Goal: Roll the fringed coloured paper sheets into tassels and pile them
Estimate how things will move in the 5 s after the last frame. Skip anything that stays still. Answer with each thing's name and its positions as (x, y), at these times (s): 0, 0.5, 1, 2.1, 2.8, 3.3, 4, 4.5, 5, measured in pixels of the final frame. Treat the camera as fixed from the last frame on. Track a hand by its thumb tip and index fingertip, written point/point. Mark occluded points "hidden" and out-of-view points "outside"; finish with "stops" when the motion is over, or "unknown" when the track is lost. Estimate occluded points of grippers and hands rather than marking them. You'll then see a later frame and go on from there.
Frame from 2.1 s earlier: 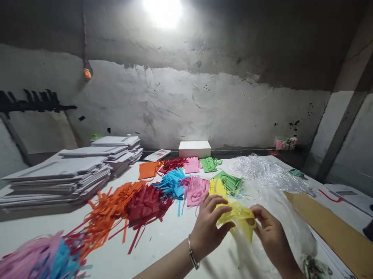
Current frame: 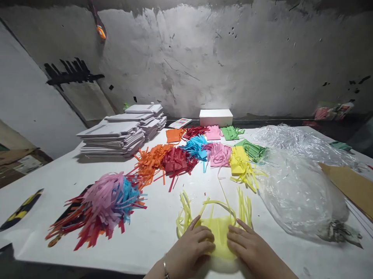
yellow fringed paper sheet: (220, 235) (212, 226) (216, 231) (226, 224) (224, 221) (225, 242) (219, 243) (219, 239) (213, 244)
left hand: (210, 256)/(216, 253) (191, 242)/(191, 232) (188, 238)/(191, 229) (215, 214)/(219, 218) (215, 220)/(221, 216) (214, 250)/(219, 253) (204, 248)/(208, 253) (203, 238)/(206, 239) (201, 247)/(207, 248)
right hand: (238, 244)/(229, 245) (233, 239)/(230, 245) (241, 248)/(235, 251) (239, 222)/(240, 233) (236, 236)/(229, 238) (242, 252)/(235, 254) (238, 241)/(233, 248) (233, 232)/(229, 233) (225, 246)/(221, 246)

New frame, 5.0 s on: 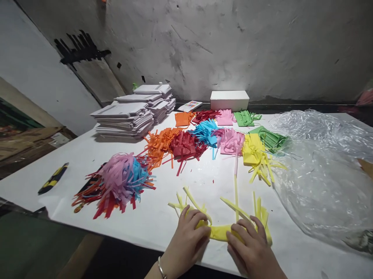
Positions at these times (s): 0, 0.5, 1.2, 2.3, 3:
yellow fringed paper sheet: (219, 232) (224, 234) (224, 233) (228, 250) (227, 249)
left hand: (207, 234)/(213, 236) (208, 236)/(214, 235) (212, 233)/(215, 240) (217, 248)/(219, 254) (223, 246)/(224, 255)
right hand: (232, 238)/(228, 236) (237, 239)/(231, 244) (238, 232)/(235, 238) (241, 244)/(239, 251) (236, 249)/(234, 257)

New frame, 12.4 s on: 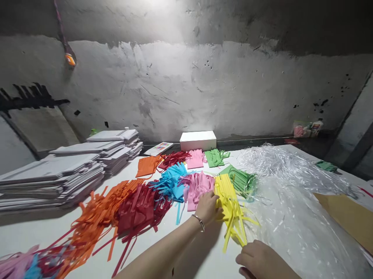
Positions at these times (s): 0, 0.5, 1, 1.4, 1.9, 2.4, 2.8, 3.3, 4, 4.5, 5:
yellow fringed paper sheet: (228, 200) (231, 200) (229, 210) (228, 204) (230, 202) (229, 202) (231, 206) (232, 259) outside hidden outside
left hand: (221, 208)/(220, 200) (222, 197)/(223, 199) (220, 204)/(222, 204) (221, 211)/(223, 211) (223, 203)/(226, 205) (221, 195)/(223, 199) (215, 166)/(217, 169) (215, 228)/(220, 226) unknown
right hand: (244, 266)/(243, 269) (253, 272)/(251, 275) (225, 209)/(226, 209) (233, 205)/(232, 207) (237, 201)/(237, 204) (236, 212)/(234, 217) (241, 246)/(240, 254) unknown

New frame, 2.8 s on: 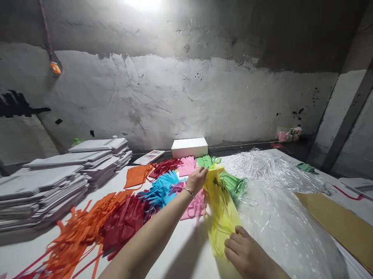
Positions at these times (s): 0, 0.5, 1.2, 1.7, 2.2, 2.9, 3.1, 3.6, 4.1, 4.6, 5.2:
yellow fringed paper sheet: (221, 211) (222, 261) outside hidden outside outside outside outside outside outside outside
left hand: (206, 173)/(208, 175) (205, 232)/(210, 231) outside unknown

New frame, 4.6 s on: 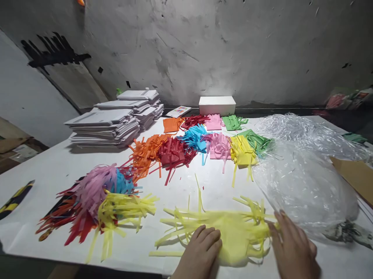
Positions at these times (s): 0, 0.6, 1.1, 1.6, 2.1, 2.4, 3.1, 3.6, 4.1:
yellow fringed paper sheet: (227, 233) (223, 224) (222, 222) (223, 230) (220, 228) (220, 228) (221, 231) (221, 230) (225, 253)
left hand: (219, 251)/(224, 244) (208, 224)/(213, 232) (209, 215)/(211, 219) (216, 238)/(217, 244) (205, 221)/(207, 227) (213, 229)/(214, 230) (207, 232)/(210, 239) (208, 234)/(214, 239) (213, 250)/(217, 258)
right hand: (266, 228)/(269, 212) (240, 224)/(240, 235) (230, 226)/(228, 226) (231, 240)/(229, 245) (237, 220)/(236, 225) (228, 230)/(227, 239) (237, 229)/(234, 234) (237, 227)/(232, 233) (238, 252)/(235, 258)

